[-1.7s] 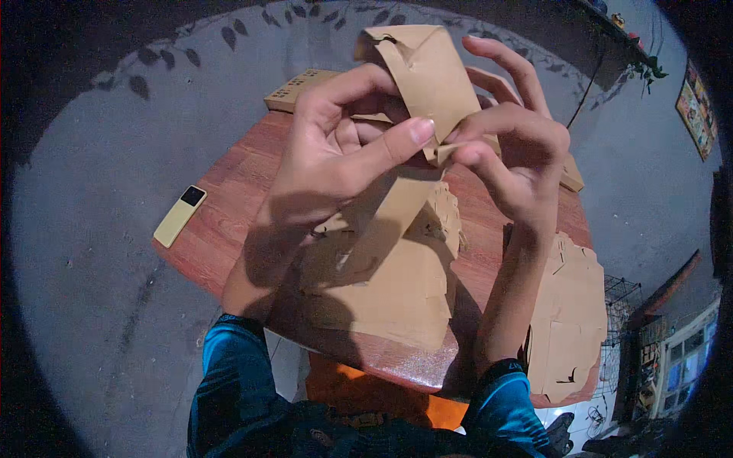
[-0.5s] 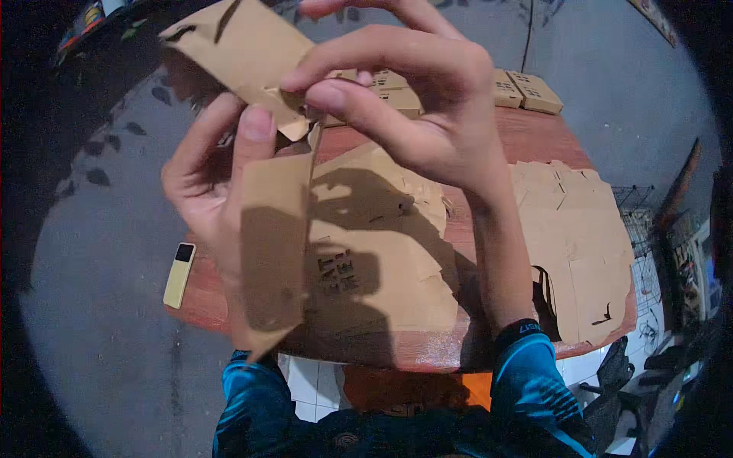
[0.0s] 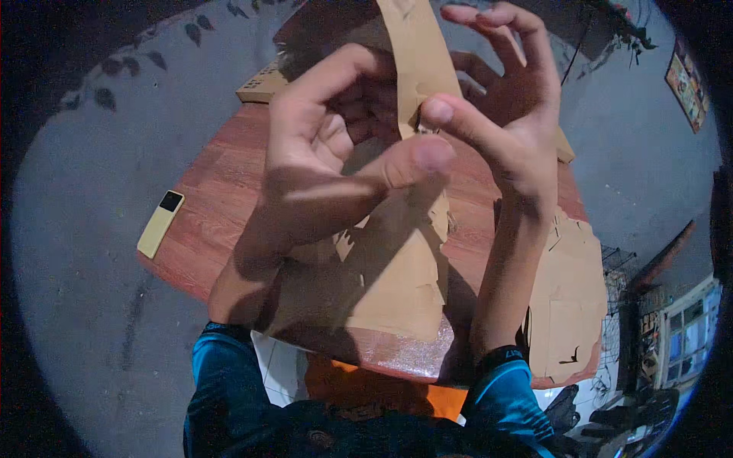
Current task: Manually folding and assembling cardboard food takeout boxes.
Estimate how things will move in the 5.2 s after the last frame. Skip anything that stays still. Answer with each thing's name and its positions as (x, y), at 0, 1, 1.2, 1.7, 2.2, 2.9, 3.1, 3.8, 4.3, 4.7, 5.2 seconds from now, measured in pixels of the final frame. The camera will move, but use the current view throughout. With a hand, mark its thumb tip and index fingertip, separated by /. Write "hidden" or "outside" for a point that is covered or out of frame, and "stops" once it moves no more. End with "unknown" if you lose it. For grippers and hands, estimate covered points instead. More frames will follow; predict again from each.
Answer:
brown cardboard takeout box: (421, 103) (403, 114) (423, 36) (419, 16) (291, 22) (306, 1) (294, 19) (373, 10) (355, 54) (328, 95) (324, 109)
left hand: (448, 153)/(422, 57) (393, 193)/(397, 187) (378, 118)/(408, 91) (357, 60)/(367, 43) (360, 61)/(361, 59) (361, 70)/(356, 49) (343, 68)/(337, 38) (401, 129)/(385, 39) (378, 102)/(371, 60) (349, 81)/(360, 62) (379, 116)/(387, 75)
right hand: (434, 99)/(464, 25) (513, 97)/(508, 76) (540, 51)/(553, 39) (398, 81)/(417, 67) (397, 66)/(410, 62) (397, 74)/(406, 57) (378, 90)/(392, 65) (389, 84)/(443, 42) (444, 55)/(455, 26) (414, 97)/(398, 68) (430, 95)/(426, 71)

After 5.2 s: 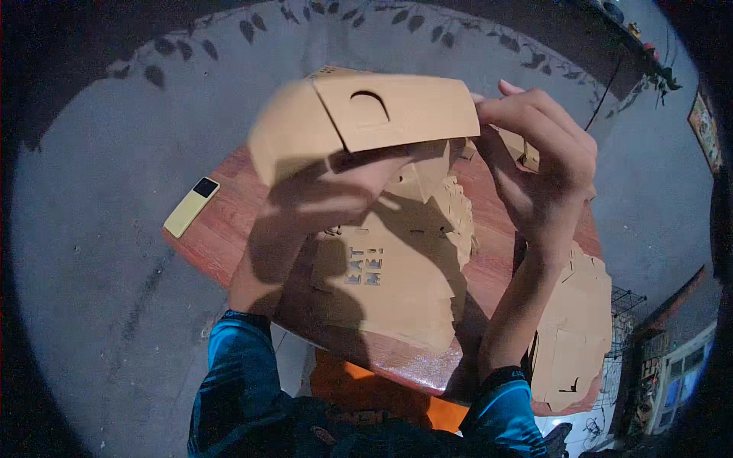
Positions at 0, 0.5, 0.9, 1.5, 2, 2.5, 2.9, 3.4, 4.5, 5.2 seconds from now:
brown cardboard takeout box: (384, 126) (397, 120) (379, 115) (451, 197) (447, 182) (453, 170) (456, 172) (448, 173) (421, 146) (410, 137)
left hand: (431, 139)/(441, 105) (427, 105)/(429, 75) (399, 87)/(409, 73) (442, 181)/(450, 162) (400, 87)/(419, 111) (419, 100)/(425, 106) (416, 106)/(421, 107) (434, 109)/(436, 103) (417, 102)/(420, 84) (413, 110)/(426, 96)
right hand: (474, 126)/(474, 106) (472, 104)/(470, 76) (464, 126)/(436, 77) (458, 143)/(464, 100) (467, 137)/(473, 127) (474, 125)/(482, 124) (478, 135)/(484, 130) (478, 111)/(487, 110) (444, 113)/(455, 96) (427, 150)/(480, 107)

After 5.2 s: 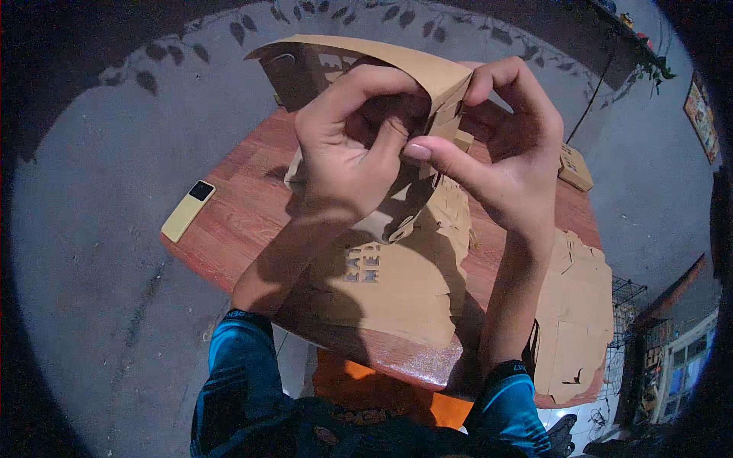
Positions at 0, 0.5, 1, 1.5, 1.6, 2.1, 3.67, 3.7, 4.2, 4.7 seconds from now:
brown cardboard takeout box: (401, 132) (405, 55) (428, 52) (409, 56) (417, 43) (459, 38) (361, 48) (358, 48) (349, 50) (369, 46)
left hand: (403, 105)/(415, 90) (363, 53)/(386, 51) (388, 138)/(410, 110) (447, 113)/(445, 94) (433, 99)/(436, 87) (421, 90)/(437, 75) (406, 117)/(421, 91) (404, 118)/(419, 92) (410, 122)/(417, 94) (412, 112)/(420, 94)
right hand: (419, 144)/(470, 99) (425, 112)/(429, 99) (523, 78)/(531, 61) (495, 72)/(474, 92) (488, 75)/(471, 89) (483, 92)/(490, 78) (417, 124)/(460, 95) (415, 127)/(459, 97) (411, 136)/(456, 114) (445, 97)/(472, 81)

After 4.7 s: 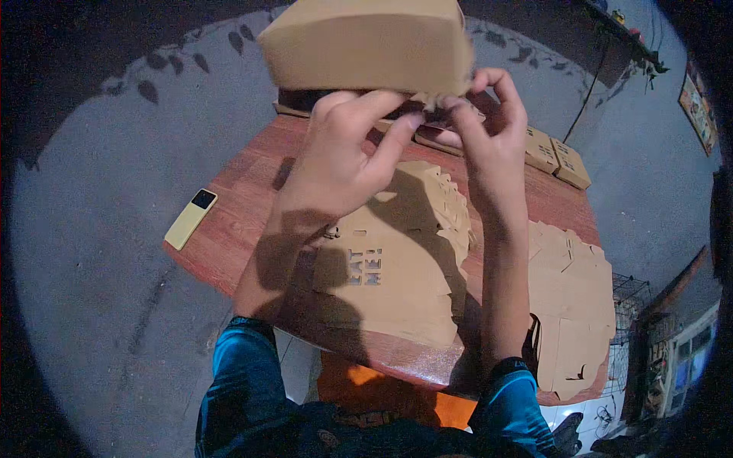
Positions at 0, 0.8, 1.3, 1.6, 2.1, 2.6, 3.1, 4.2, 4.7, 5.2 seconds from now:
brown cardboard takeout box: (366, 55) (444, 67) (431, 45) (437, 62) (447, 108) (437, 90) (440, 94) (427, 115) (465, 103) (464, 138)
left hand: (409, 118)/(417, 100) (386, 99)/(355, 2) (374, 83)/outside (378, 99)/(330, 4) (389, 159)/(331, 38) (322, 118)/(314, 21) (295, 114)/(307, 19) (325, 94)/(341, 30) (418, 94)/(394, 35) (427, 96)/(414, 61)
right hand: (440, 102)/(466, 86) (534, 88)/(533, 50) (511, 107)/(536, 51) (500, 121)/(542, 54) (506, 186)/(563, 76) (479, 166)/(526, 58) (476, 177)/(512, 72) (485, 87)/(505, 21) (540, 73)/(525, 62) (497, 145)/(503, 97)

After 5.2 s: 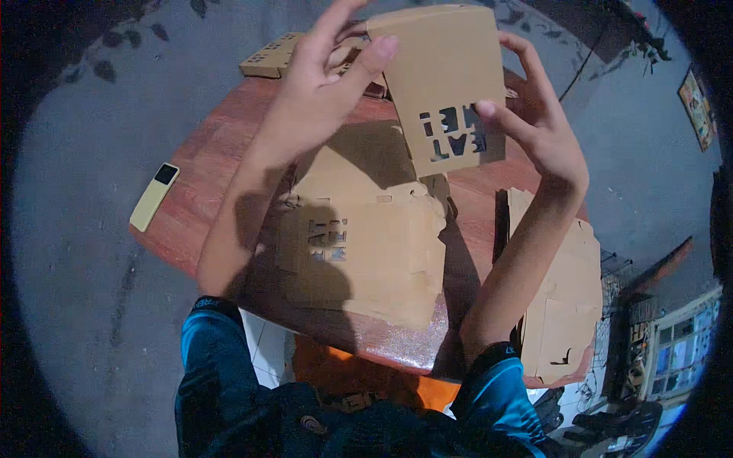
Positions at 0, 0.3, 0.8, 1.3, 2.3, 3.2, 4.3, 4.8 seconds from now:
brown cardboard takeout box: (444, 89) (501, 92) (493, 134) (488, 127) (479, 111) stops
brown cardboard takeout box: (364, 220) (364, 220) (364, 220) (364, 220) (364, 220) (364, 220) (375, 209) (313, 114)
left hand: (398, 39)/(385, 3) (357, 27)/outside (211, 170)/(215, 156) (224, 180)/(229, 170) unknown
right hand: (485, 102)/(494, 49) (507, 101)/(536, 100) (486, 137)/(525, 155) (459, 144)/(478, 119) (455, 127)/(468, 106) (496, 70)/(525, 53) (441, 127)/(450, 114) (571, 44)/(590, 35)

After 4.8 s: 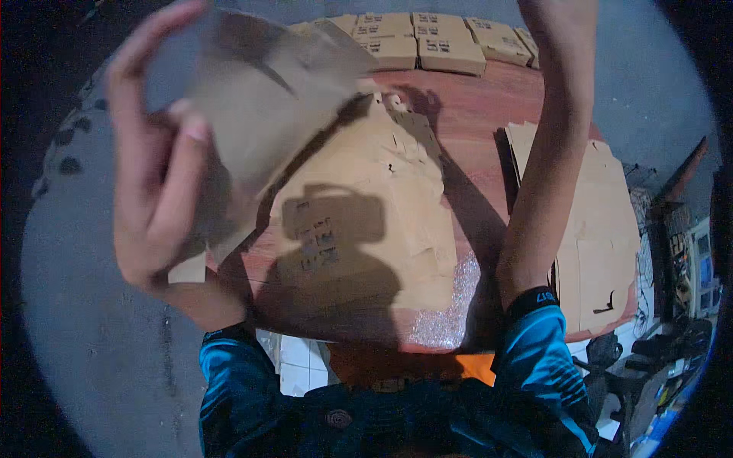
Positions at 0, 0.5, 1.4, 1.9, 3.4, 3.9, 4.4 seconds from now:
brown cardboard takeout box: (258, 126) (199, 52) (344, 147) (341, 153) (328, 170) (317, 156) (313, 146)
left hand: (198, 116)/(192, 32) (67, 137)/(47, 137) (350, 113)/(329, 56) (256, 45)/(274, 33) (228, 54)/(226, 15) (238, 32)/(242, 8) (248, 32)/(270, 15)
right hand: outside (398, 4)/outside (374, 3)/outside (364, 5)/outside (342, 60)/(283, 31) (346, 72)/(288, 8) (323, 149)/(287, 98)

